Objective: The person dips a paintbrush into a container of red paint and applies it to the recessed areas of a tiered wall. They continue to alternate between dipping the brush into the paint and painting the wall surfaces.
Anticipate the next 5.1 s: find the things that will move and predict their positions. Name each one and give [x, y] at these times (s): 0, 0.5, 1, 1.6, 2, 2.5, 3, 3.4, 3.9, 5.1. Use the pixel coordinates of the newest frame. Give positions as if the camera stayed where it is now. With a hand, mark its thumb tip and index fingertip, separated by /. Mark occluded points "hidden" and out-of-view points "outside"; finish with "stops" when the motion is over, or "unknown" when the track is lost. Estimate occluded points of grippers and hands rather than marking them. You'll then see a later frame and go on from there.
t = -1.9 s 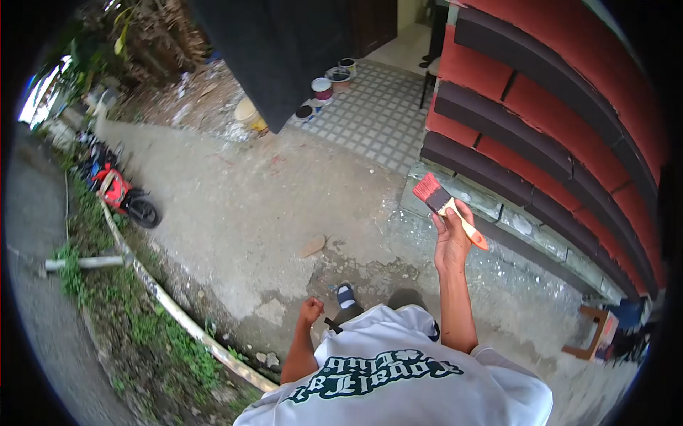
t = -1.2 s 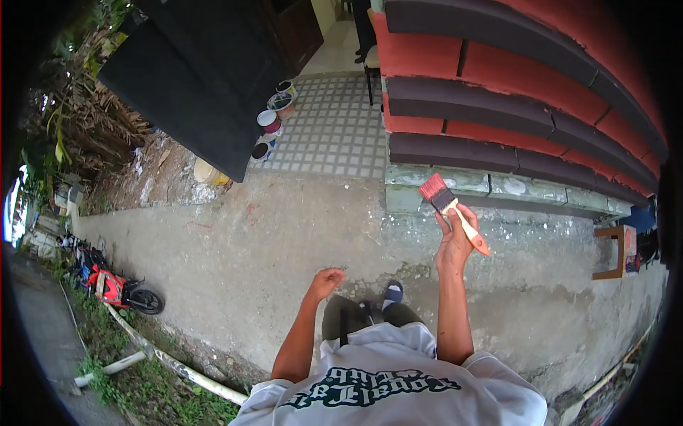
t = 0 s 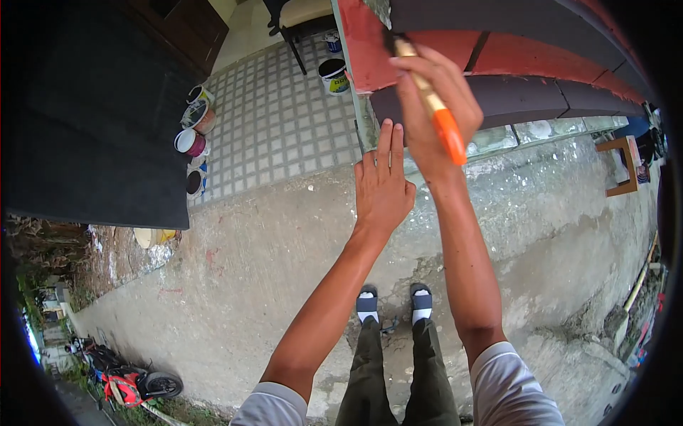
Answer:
paintbrush with orange-tipped wooden handle: [423, 85] [375, 103] [447, 87] [402, 119] [468, 106] [476, 104] [479, 112] [407, 123] [427, 119] [402, 120]
right hand: [407, 77]/[403, 64] [377, 90]/[369, 83] [441, 72]/[438, 62] [397, 111]/[392, 104] [449, 96]/[444, 87] [456, 94]/[452, 86] [466, 102]/[463, 95] [410, 121]/[404, 117] [419, 114]/[413, 110] [396, 120]/[391, 115]

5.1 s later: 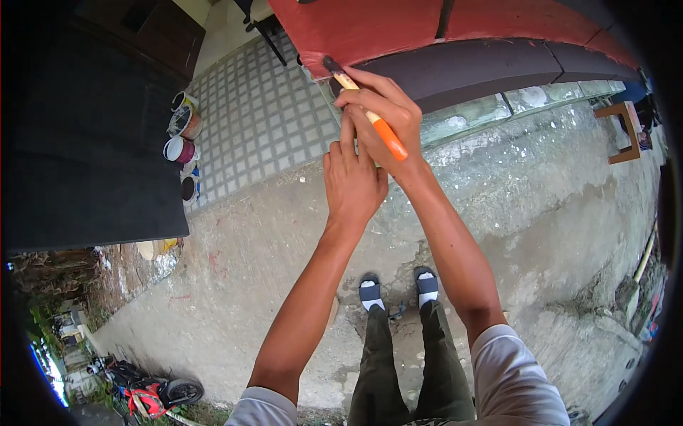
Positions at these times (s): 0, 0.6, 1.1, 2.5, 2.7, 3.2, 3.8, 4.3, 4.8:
paintbrush with orange-tipped wooden handle: [361, 102] [379, 108] [412, 76] [294, 59] [328, 36] [351, 79] [374, 101] [415, 90] [453, 84]
right hand: [354, 104]/[346, 99] [375, 102]/[368, 97] [407, 72]/[400, 67] [289, 51]/[266, 52] [314, 34]/[299, 35] [348, 66]/[336, 66] [371, 99]/[363, 99] [403, 83]/[398, 82] [433, 75]/[422, 75]

